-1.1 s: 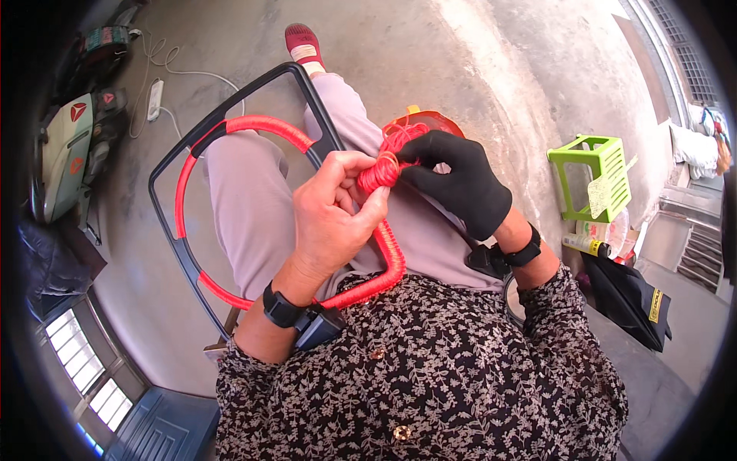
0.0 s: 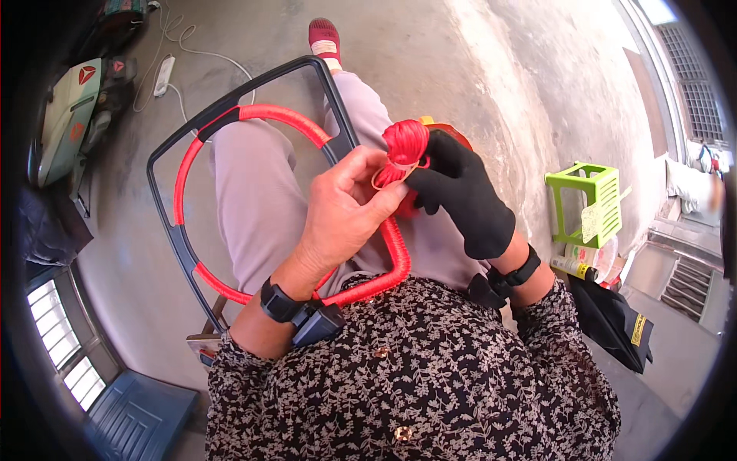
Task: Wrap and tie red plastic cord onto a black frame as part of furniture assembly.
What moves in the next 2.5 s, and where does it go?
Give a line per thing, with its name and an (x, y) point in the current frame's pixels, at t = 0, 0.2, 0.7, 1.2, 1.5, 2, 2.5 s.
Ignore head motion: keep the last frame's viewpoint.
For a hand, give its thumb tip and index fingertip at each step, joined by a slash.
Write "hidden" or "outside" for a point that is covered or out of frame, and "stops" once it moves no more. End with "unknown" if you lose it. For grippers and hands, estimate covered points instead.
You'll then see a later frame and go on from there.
bundle of red plastic cord: (402, 159) (400, 181) (401, 190) (408, 209) (407, 224) (368, 161) (377, 142)
thin tan rubber band: (394, 172) (396, 173) (416, 145) (429, 135) hidden hidden hidden
left hand: (403, 185)/(394, 154) (399, 190)/(387, 176) (402, 197)/(386, 171) (400, 221)/(394, 174) (395, 231)/(393, 197) (366, 180)/(357, 141) (375, 182)/(360, 138)
right hand: (407, 173)/(406, 146) (417, 172)/(424, 132) (432, 137)/(435, 126) (444, 112)/(443, 108) (465, 110)/(466, 103) (468, 140)/(470, 138) (381, 153)/(377, 121)

